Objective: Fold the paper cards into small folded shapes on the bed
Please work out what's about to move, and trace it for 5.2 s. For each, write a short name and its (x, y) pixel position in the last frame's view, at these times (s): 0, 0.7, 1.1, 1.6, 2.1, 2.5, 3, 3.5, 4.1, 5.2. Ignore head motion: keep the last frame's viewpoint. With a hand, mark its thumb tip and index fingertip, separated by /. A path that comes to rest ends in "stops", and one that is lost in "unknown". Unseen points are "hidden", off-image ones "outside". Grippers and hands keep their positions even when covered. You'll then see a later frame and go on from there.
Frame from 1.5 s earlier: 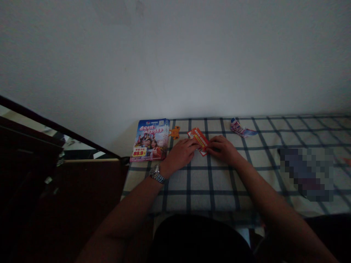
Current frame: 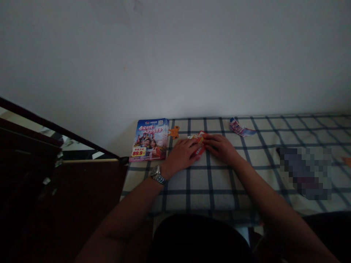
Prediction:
red and blue folded paper flyer: (199, 144) (197, 142) (197, 142) (197, 142) (199, 143) (199, 144) (199, 144) (200, 144) (200, 144) (204, 151)
left hand: (200, 155)/(203, 146) (195, 150)/(199, 143) (195, 149)/(198, 144) (196, 150)/(198, 144) (197, 150)/(200, 147) (197, 147)/(200, 141) (197, 147)/(201, 143) (198, 151)/(202, 145) (198, 150)/(201, 145) (201, 155)/(204, 152)

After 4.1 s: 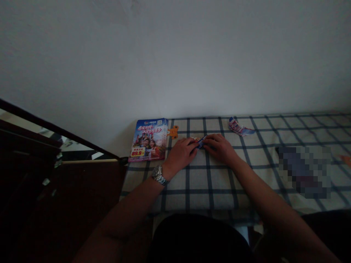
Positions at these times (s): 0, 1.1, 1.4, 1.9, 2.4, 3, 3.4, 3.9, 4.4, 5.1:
red and blue folded paper flyer: (200, 144) (203, 150) stops
left hand: (198, 150)/(201, 145) (201, 155)/(204, 151) (200, 155)/(204, 151) (200, 155)/(203, 150) (201, 155)/(203, 151) (200, 155)/(203, 151) (201, 156)/(203, 152) stops
right hand: (205, 147)/(201, 143) (204, 149)/(201, 148) (204, 149)/(201, 147) (204, 149)/(201, 147) (204, 149)/(200, 147) (204, 149)/(201, 147) (204, 149)/(201, 147) (204, 150)/(201, 147) (204, 153)/(200, 147) (203, 155)/(201, 146)

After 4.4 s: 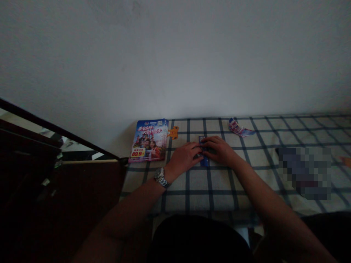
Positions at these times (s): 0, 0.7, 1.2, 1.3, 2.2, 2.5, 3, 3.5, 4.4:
right hand: (204, 153)/(201, 147) (203, 156)/(201, 147) (204, 155)/(201, 147) (204, 155)/(201, 147) (207, 145)/(206, 145) (207, 145)/(206, 145) (207, 142)/(205, 143) (206, 137)/(204, 138) (207, 142)/(205, 142)

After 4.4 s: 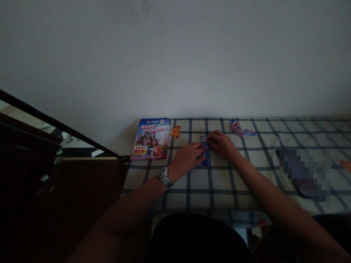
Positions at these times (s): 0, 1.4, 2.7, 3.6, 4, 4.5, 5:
right hand: (208, 141)/(207, 141) (209, 151)/(206, 146) (210, 163)/(206, 149) (208, 151)/(209, 149) (210, 162)/(207, 150) (210, 161)/(208, 151) (209, 146)/(209, 146)

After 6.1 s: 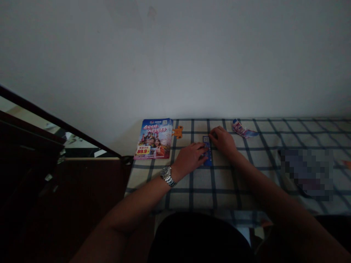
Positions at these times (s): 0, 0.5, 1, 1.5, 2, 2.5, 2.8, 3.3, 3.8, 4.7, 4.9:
red and blue folded paper flyer: (207, 150) (207, 151) (205, 149) (202, 145) (202, 144) (202, 144) (202, 144) (202, 145) (202, 142) stops
left hand: (207, 158)/(208, 150) (207, 158)/(209, 150) (204, 154)/(207, 149) (202, 152)/(203, 142) (200, 148)/(201, 142) (200, 148)/(202, 143) (201, 148)/(202, 144) (201, 149)/(201, 147) (199, 145)/(200, 144) stops
right hand: (210, 135)/(210, 136) (210, 145)/(206, 141) (210, 144)/(206, 141) (210, 145)/(208, 143) (208, 147)/(207, 145) (208, 146)/(206, 144) (208, 145)/(207, 144) (208, 145)/(207, 144) (208, 148)/(205, 147) (205, 150)/(200, 144) (204, 150)/(199, 144)

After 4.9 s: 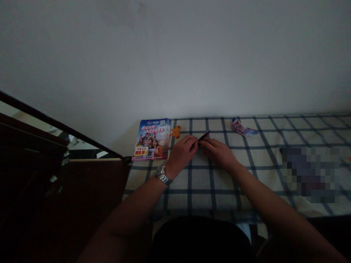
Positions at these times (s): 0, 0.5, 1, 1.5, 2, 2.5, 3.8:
right hand: (203, 150)/(197, 144) (204, 149)/(199, 145) (203, 149)/(198, 146) (203, 151)/(199, 148) (204, 152)/(200, 149) (206, 150)/(201, 148) (208, 147)/(207, 140)

